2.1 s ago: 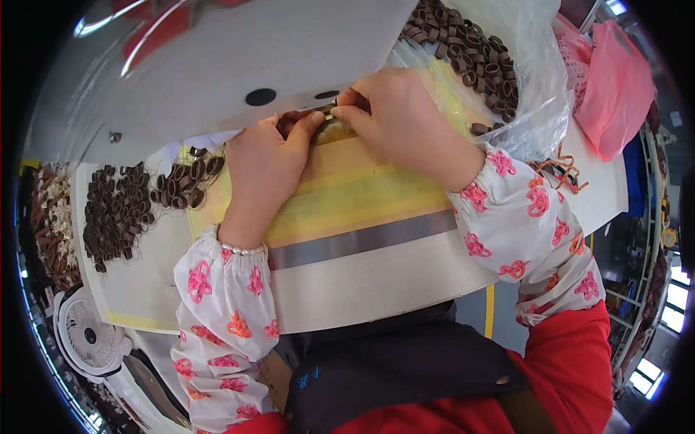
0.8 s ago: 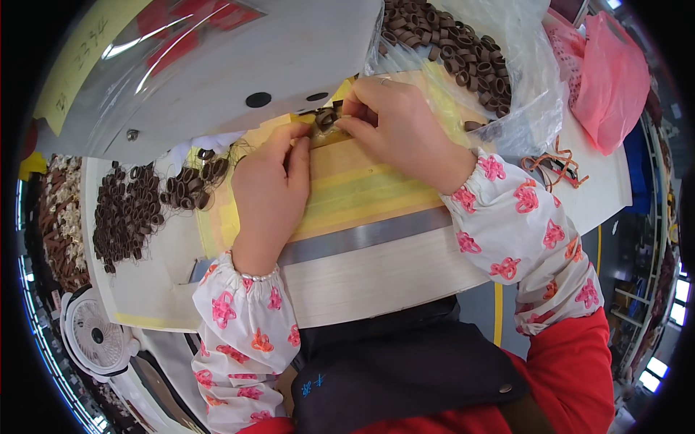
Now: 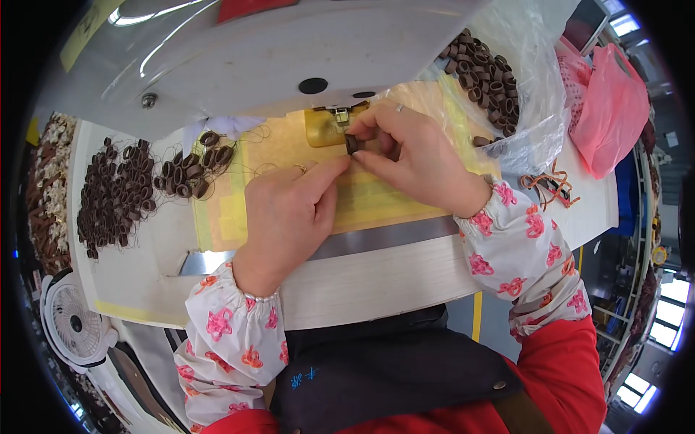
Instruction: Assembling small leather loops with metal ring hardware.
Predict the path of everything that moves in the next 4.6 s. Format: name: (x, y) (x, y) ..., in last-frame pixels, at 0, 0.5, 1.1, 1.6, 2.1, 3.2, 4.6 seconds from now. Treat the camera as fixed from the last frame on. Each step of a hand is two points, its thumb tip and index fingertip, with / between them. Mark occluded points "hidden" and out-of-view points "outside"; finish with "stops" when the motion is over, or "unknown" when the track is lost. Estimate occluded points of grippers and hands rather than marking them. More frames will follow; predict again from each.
brown leather loop: (353, 143) (352, 152) (353, 149) (352, 143) (354, 136) (324, 183) (222, 190)
left hand: (325, 182)/(341, 165) (335, 148)/(344, 135) (345, 159)/(343, 146) (341, 154)/(333, 149) (344, 153)/(340, 145) (325, 152)/(327, 152) (336, 181)/(336, 173)
right hand: (365, 154)/(359, 127) (362, 168)/(365, 164) (369, 163)/(363, 135) (365, 160)/(362, 133) (366, 152)/(367, 129) (359, 173)/(364, 155) (358, 177)/(348, 155)

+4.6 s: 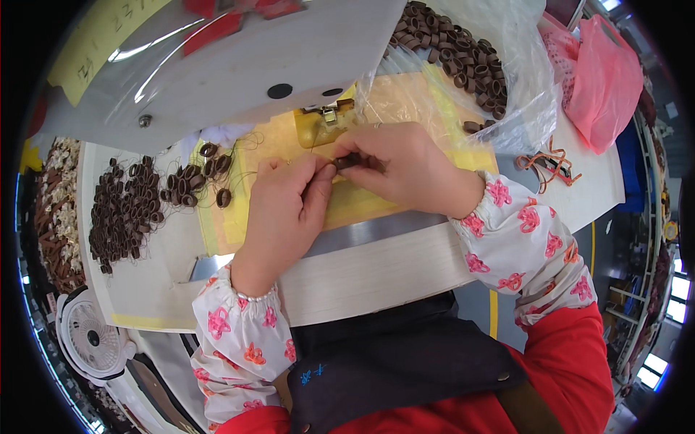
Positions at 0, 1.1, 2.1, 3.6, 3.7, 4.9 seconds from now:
brown leather loop: (345, 162) (334, 115) (334, 114) (305, 148) (286, 156) (199, 208)
left hand: (331, 178)/(330, 170) (323, 127)/(312, 128) (328, 121)/(313, 128) (287, 165)/(272, 185) (269, 169)/(257, 187) (339, 139)/(324, 135)
right hand: (352, 173)/(340, 152) (344, 118)/(350, 110) (352, 112)/(357, 109) (387, 53)/(393, 41) (385, 53)/(391, 41) (349, 142)/(337, 124)

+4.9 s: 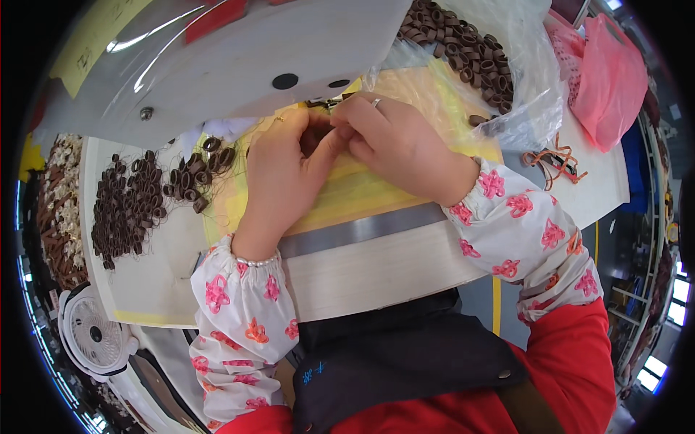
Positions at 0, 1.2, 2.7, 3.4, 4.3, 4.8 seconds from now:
brown leather loop: hidden (333, 107) (331, 102) (353, 203) hidden hidden
left hand: (341, 133)/(326, 129) (329, 113)/(317, 112) (322, 108)/(307, 112) (338, 133)/(342, 128) (328, 114)/(317, 120) (329, 110)/(316, 119)
right hand: (351, 136)/(340, 117) (354, 104)/(353, 100) (346, 104)/(359, 99) (354, 203)/(357, 189) (348, 106)/(353, 99) (353, 103)/(362, 99)

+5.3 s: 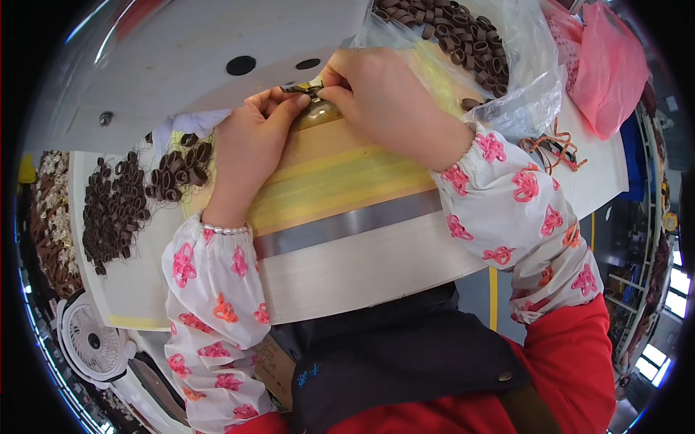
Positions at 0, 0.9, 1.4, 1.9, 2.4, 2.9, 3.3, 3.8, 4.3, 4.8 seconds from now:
brown leather loop: (313, 92) (268, 137) (182, 197) stops
brown leather loop: hidden hidden hidden (333, 114) (326, 113) (320, 112) (315, 95) stops
left hand: (304, 97)/(291, 109) (260, 146)/(242, 169) (278, 131)/(264, 104) (299, 118)/(294, 115) (322, 133)/(311, 132) (312, 117)/(303, 117) (306, 103)/(298, 103) (307, 98)/(295, 103) (310, 99)/(296, 104) (302, 100)/(290, 105)
right hand: (331, 91)/(341, 85) (416, 24)/(426, 18) (425, 23)/(424, 11) (342, 121)/(330, 107) (329, 139)/(315, 124) (327, 118)/(329, 100) (335, 97)/(336, 92) (332, 88)/(334, 85) (339, 86)/(341, 85) (328, 89)/(338, 81)

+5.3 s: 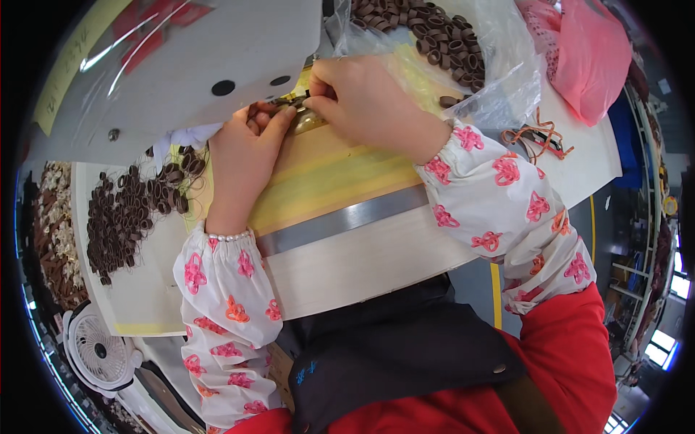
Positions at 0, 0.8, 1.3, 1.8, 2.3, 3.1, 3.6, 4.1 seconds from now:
brown leather loop: (299, 104) (209, 185) (209, 185) (209, 185) (209, 185) (209, 185) hidden hidden
brown leather loop: hidden (316, 178) (299, 115) (302, 107) (301, 104) (299, 105) (250, 154) (198, 189)
left hand: (282, 113)/(271, 114) (299, 139)/(303, 138) (295, 125)/(287, 122) (294, 113)/(285, 120) (296, 109)/(286, 122) (291, 110)/(283, 117) (245, 163)/(234, 181) (285, 128)/(273, 108)
right hand: (312, 100)/(324, 91) (319, 174)/(320, 162) (308, 115)/(314, 105) (312, 102)/(320, 96) (317, 100)/(327, 94) (313, 101)/(324, 97) (434, 57)/(451, 52) (455, 57)/(456, 50)

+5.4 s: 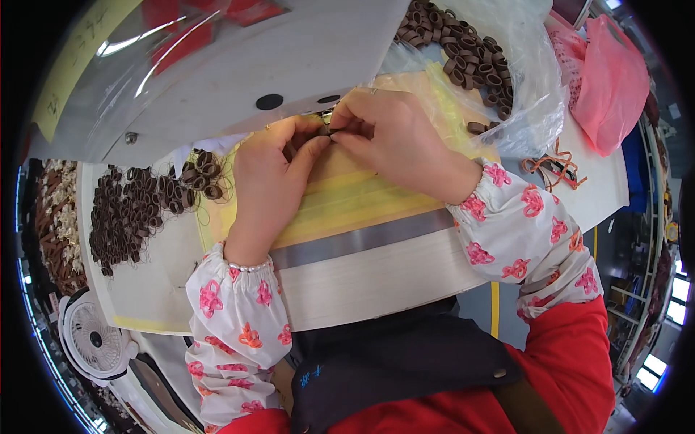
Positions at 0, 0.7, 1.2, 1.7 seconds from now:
brown leather loop: (327, 131) (326, 115) stops
left hand: (324, 138)/(314, 133) (319, 118)/(309, 121) (312, 121)/(301, 127) (315, 121)/(299, 127)
right hand: (342, 133)/(343, 120) (339, 111)/(346, 106) stops

